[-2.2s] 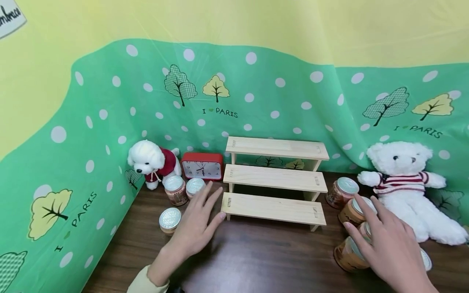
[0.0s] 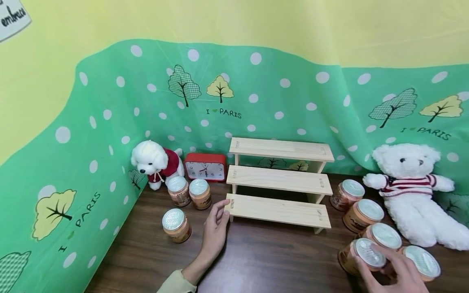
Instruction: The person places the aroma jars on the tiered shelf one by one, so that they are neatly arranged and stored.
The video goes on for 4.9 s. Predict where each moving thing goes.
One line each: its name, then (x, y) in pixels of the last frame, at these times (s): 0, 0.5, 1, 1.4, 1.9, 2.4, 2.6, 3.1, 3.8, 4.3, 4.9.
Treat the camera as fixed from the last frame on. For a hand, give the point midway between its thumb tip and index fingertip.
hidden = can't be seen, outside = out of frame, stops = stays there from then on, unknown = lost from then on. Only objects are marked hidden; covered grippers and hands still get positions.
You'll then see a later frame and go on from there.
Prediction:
orange aroma jar with silver lid: (361, 257) (358, 254) (346, 234) (329, 218) (309, 201) (294, 179) (287, 171) (273, 153) (259, 141) (253, 138) (251, 134)
right hand: (375, 252) (374, 246) (363, 228) (343, 213) (322, 195) (305, 170) (297, 161) (282, 144) (267, 132) (260, 130) (257, 125)

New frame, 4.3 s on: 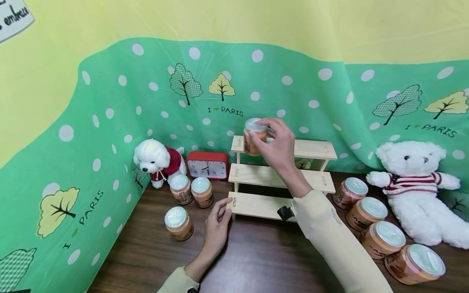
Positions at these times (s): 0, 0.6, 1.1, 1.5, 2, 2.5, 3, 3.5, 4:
right hand: (262, 129) (258, 124) (258, 123) (259, 123) (275, 130) (289, 160) (309, 191) (335, 206) (367, 223)

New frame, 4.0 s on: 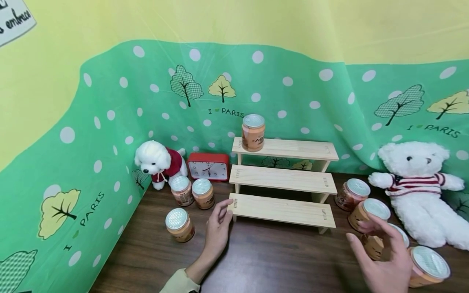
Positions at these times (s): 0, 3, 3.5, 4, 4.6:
orange aroma jar with silver lid: (424, 266) hidden hidden (407, 231) (362, 211)

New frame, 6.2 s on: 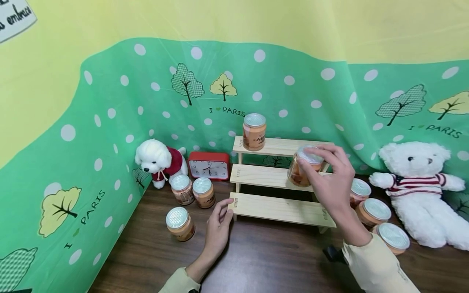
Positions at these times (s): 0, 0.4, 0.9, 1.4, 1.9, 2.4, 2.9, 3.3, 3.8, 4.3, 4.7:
orange aroma jar with silver lid: (306, 166) (303, 159) (302, 148) (296, 143) (289, 138) (285, 135) stops
right hand: (310, 156) (308, 148) (307, 135) (300, 130) (292, 127) (288, 123) (288, 124) (295, 126) (307, 136) (323, 156) (342, 170)

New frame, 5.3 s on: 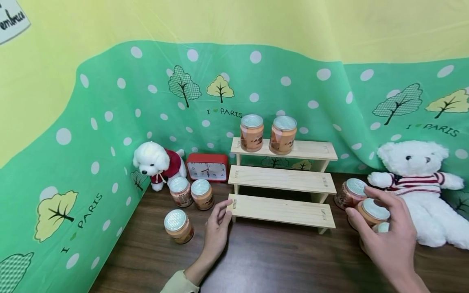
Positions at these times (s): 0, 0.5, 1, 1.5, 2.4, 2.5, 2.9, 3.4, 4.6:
orange aroma jar with silver lid: (380, 237) (380, 237) (380, 237) (383, 241) (383, 242) (382, 243) (386, 242) (380, 232) (354, 192)
right hand: (368, 197) (383, 211) (394, 225) (395, 234) (401, 237) (401, 236) (406, 236) (400, 226) (368, 183)

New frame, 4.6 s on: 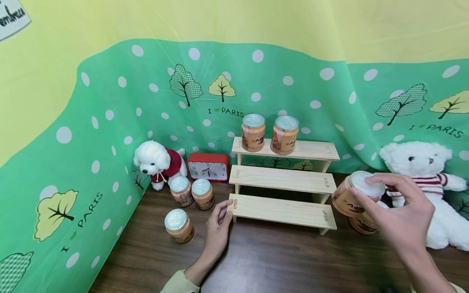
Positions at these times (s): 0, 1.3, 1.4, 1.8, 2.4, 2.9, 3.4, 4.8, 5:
orange aroma jar with silver lid: (358, 194) (335, 150) (334, 149) (330, 144) (324, 139) stops
right hand: (371, 184) (348, 140) (346, 138) (339, 132) (335, 127) (334, 126) (342, 131) (395, 189) (398, 195)

